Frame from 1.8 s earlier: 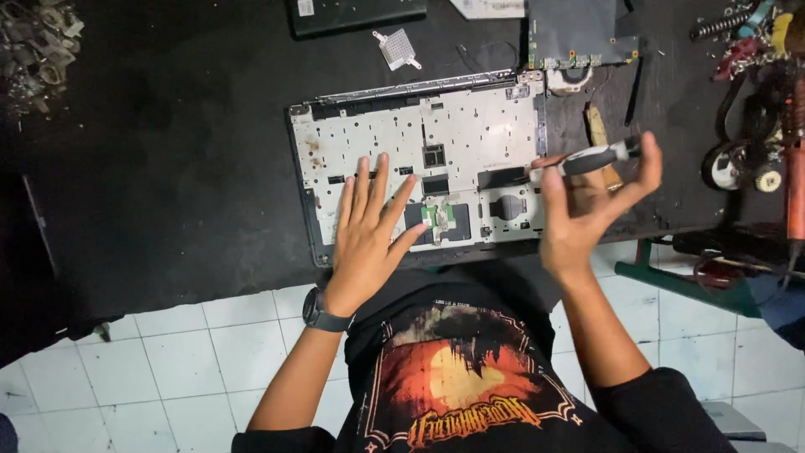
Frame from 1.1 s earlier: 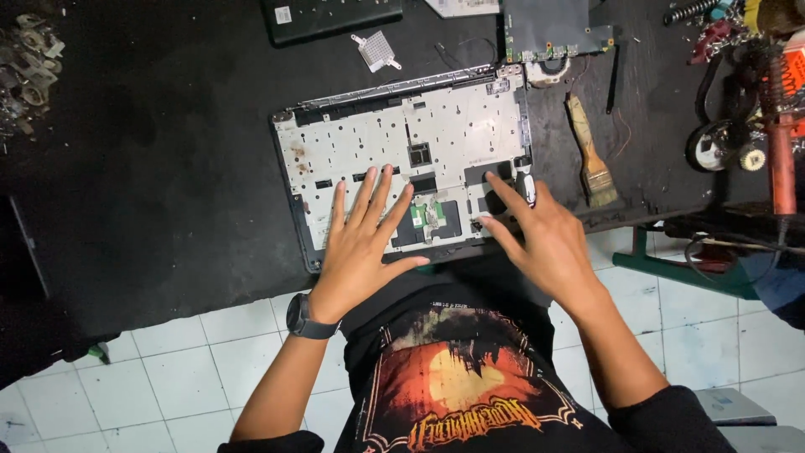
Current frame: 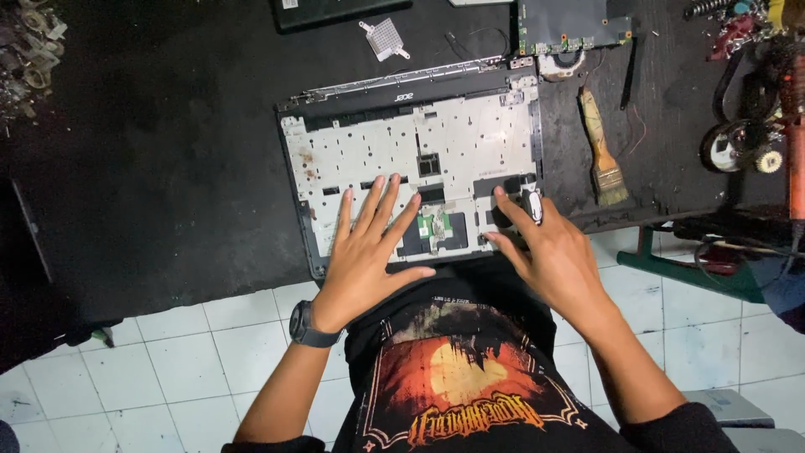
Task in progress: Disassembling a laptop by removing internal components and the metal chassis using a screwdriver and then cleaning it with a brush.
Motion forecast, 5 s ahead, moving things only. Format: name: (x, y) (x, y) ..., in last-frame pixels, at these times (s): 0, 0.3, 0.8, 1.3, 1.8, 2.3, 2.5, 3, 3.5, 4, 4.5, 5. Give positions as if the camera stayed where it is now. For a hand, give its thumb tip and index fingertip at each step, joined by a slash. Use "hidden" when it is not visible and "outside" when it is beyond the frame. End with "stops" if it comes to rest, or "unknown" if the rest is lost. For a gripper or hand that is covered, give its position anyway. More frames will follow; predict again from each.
silver perforated metal chassis plate: (418, 180) (419, 186) (416, 190) (419, 191) (419, 189) (420, 188) (418, 188) (255, 225) (151, 247) (155, 242) (327, 195) (396, 163)
black and white screwdriver: (533, 205) (530, 226) (523, 238) (523, 224) (532, 231) (559, 230) (577, 248) (611, 217) (591, 235) (582, 239) (624, 181) (548, 129)
left hand: (437, 272)/(423, 195) (419, 264)/(408, 212) (340, 274)/(337, 265) (338, 271)/(340, 265) (325, 275)/(325, 272) (346, 263)/(381, 221) (358, 249)/(390, 221) (195, 318)/(248, 275) (131, 345)/(138, 305) (140, 337)/(140, 299) (260, 273)/(304, 243) (318, 234)/(355, 196)
right hand: (493, 236)/(497, 200) (490, 257)/(490, 228) (497, 266)/(501, 253) (504, 264)/(505, 256) (520, 262)/(520, 253) (553, 254)/(542, 255) (535, 279)/(531, 262) (554, 238)/(578, 232) (542, 256)/(560, 274) (553, 253)/(567, 280) (596, 214)/(574, 171) (585, 146)/(634, 150)

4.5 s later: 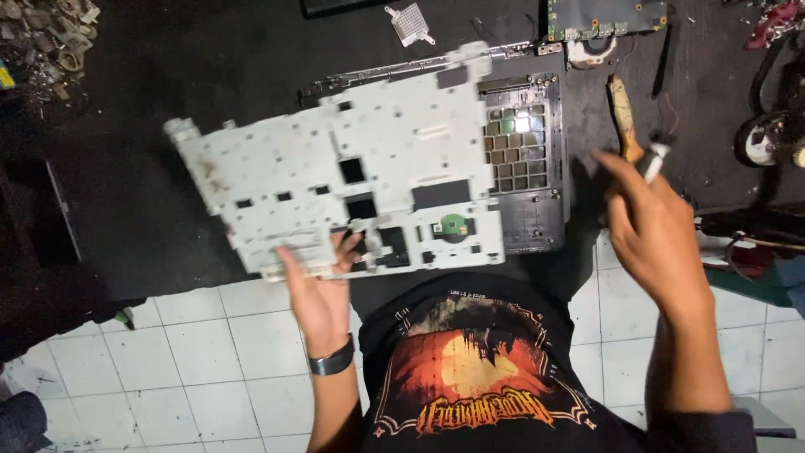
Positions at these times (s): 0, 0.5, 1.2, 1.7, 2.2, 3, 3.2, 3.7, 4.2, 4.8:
silver perforated metal chassis plate: (346, 179) (416, 147) (423, 148) (420, 152) (425, 155) (424, 153) (428, 152) (429, 152) (420, 150) (422, 158)
black and white screwdriver: (652, 169) (573, 117) stops
wooden-handled paintbrush: (626, 132) (626, 130) (505, 136) (404, 143) (273, 70) (522, 159) (547, 168) (533, 187) (364, 194) (311, 133)
left hand: (279, 254)/(322, 226) (337, 216)/(374, 181) (363, 201)/(386, 179) (363, 207)/(380, 183) (369, 205)/(386, 185) (351, 205)/(374, 188) (353, 204)/(374, 188) (352, 203)/(373, 185) (286, 211)/(353, 181) (286, 231)/(328, 192)
right hand: (621, 202)/(599, 157) (612, 133)/(663, 138) (510, 147)/(497, 146) (403, 153)/(406, 159) (274, 83)/(290, 75) (517, 170)/(522, 162) (526, 177)/(540, 169) (505, 208)/(514, 208) (363, 208)/(371, 197) (311, 173)/(317, 168)

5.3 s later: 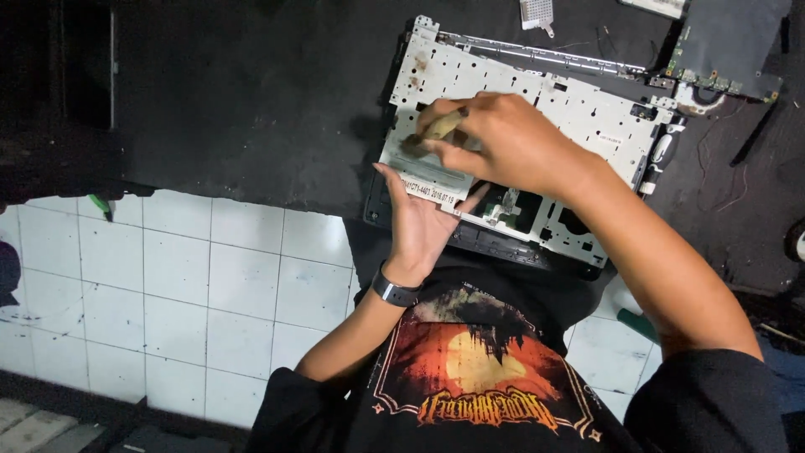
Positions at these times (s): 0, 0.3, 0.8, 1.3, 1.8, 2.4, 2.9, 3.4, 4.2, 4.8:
wooden-handled paintbrush: (436, 130) (426, 128) (429, 127) (489, 122) (481, 159) (482, 147) (475, 159) (473, 154) (461, 156) (461, 158)
left hand: (375, 167)/(411, 132) (381, 166)/(403, 141) (382, 166)/(418, 138) (381, 168)/(415, 144) (391, 169)/(420, 152) (393, 167)/(444, 142) (393, 170)/(441, 143) (392, 170)/(417, 147) (393, 170)/(434, 142) (393, 171)/(425, 146)
right hand: (425, 152)/(424, 139) (418, 144)/(417, 136) (423, 155)/(426, 135) (483, 143)/(490, 141) (494, 167)/(480, 143) (492, 156)/(475, 131) (488, 168)/(463, 140) (465, 159)/(452, 137) (461, 166)/(450, 141) (459, 165)/(452, 141)

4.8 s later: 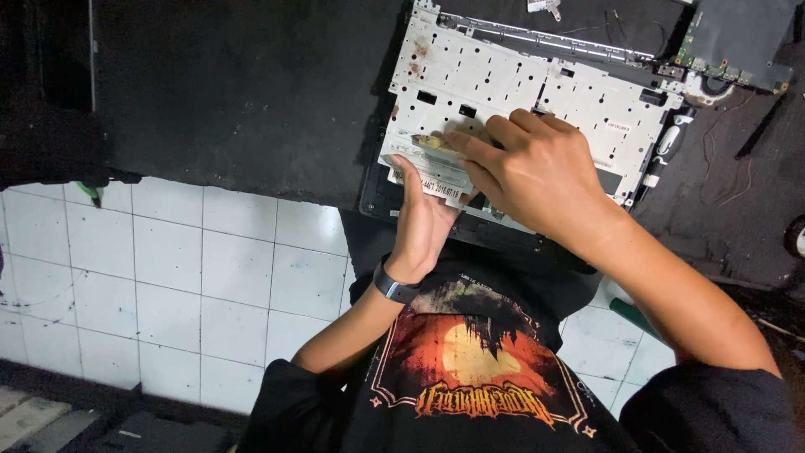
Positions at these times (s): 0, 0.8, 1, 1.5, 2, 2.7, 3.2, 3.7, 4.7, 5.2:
wooden-handled paintbrush: (463, 150) (472, 90) (466, 55) (440, 151) (436, 11) (529, 82) (545, 184) (623, 202) (609, 47) (483, 236)
left hand: (392, 162)/(424, 136) (448, 177)/(458, 159) (457, 187)/(451, 205) (451, 182)/(442, 167) (458, 187)/(437, 216) (416, 165)/(423, 143) (431, 159)/(457, 137) (434, 158)/(451, 132) (431, 163)/(453, 139) (410, 164)/(445, 144)
right hand: (461, 157)/(453, 132) (457, 101)/(472, 90) (440, 83)/(454, 79) (428, 151)/(439, 160) (419, 31)/(423, 15) (519, 109)/(496, 118) (563, 194)/(563, 184) (610, 216)/(605, 221) (572, 86)/(577, 75) (484, 244)/(476, 234)

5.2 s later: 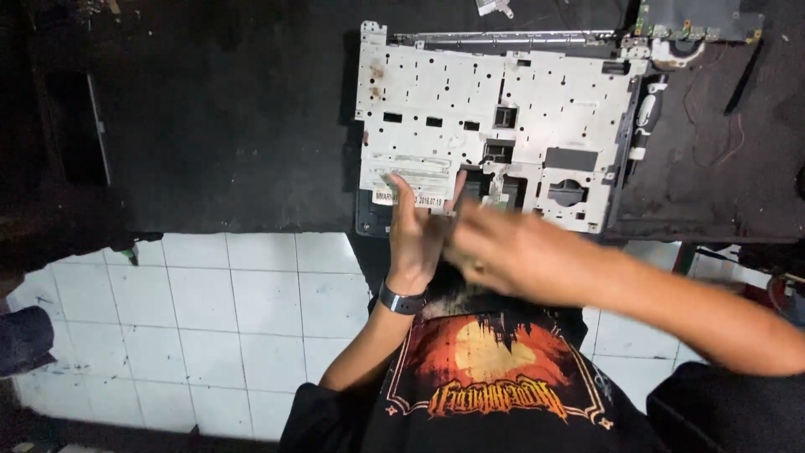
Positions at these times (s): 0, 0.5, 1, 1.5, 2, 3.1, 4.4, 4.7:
silver perforated metal chassis plate: (491, 132) (457, 136) (466, 100) (527, 93) (561, 128) (569, 108) (515, 150) (516, 147)
wooden-handled paintbrush: (463, 239) (744, 198) (666, 155) (723, 125) hidden hidden (726, 173) (601, 119)
left hand: (387, 183)/(421, 157) (366, 197)/(382, 167) (356, 175)/(373, 133) (368, 150)/(351, 107) (350, 140)/(387, 121) (379, 112)/(415, 109) (418, 174)/(395, 138) (434, 169)/(441, 139)
right hand: (466, 247)/(455, 239) (726, 184)/(740, 174) (634, 138)/(634, 108) (668, 103)/(729, 152) (731, 145)/(714, 115) (802, 146)/(747, 79) (792, 167)/(730, 123) (585, 114)/(570, 134)

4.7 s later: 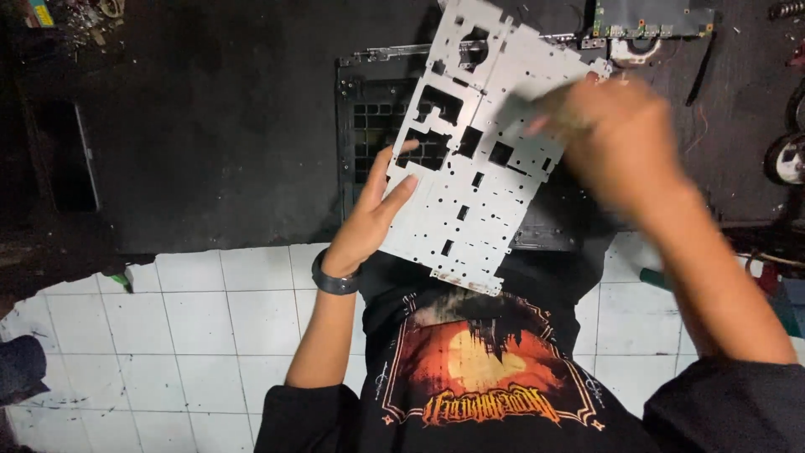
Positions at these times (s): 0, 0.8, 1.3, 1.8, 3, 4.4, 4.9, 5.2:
silver perforated metal chassis plate: (488, 151) (487, 155) (486, 158) (483, 155) (489, 150) (470, 166) (481, 154) (484, 153)
wooden-handled paintbrush: (566, 120) (531, 87) (435, 143) (497, 9) (626, 126) (443, 122) (426, 129) (435, 111)
left hand: (410, 176)/(417, 147) (416, 178)/(413, 146) (414, 186)/(399, 146) (412, 185)/(392, 148) (414, 181)/(392, 148) (344, 179)/(396, 145) (414, 185)/(402, 149) (415, 183)/(399, 149)
right hand: (551, 116)/(537, 136) (513, 95)/(510, 103) (422, 148)/(440, 146) (476, 17)/(476, 33) (582, 131)/(610, 144) (432, 141)/(426, 167) (421, 138)/(417, 137) (428, 99)/(437, 103)

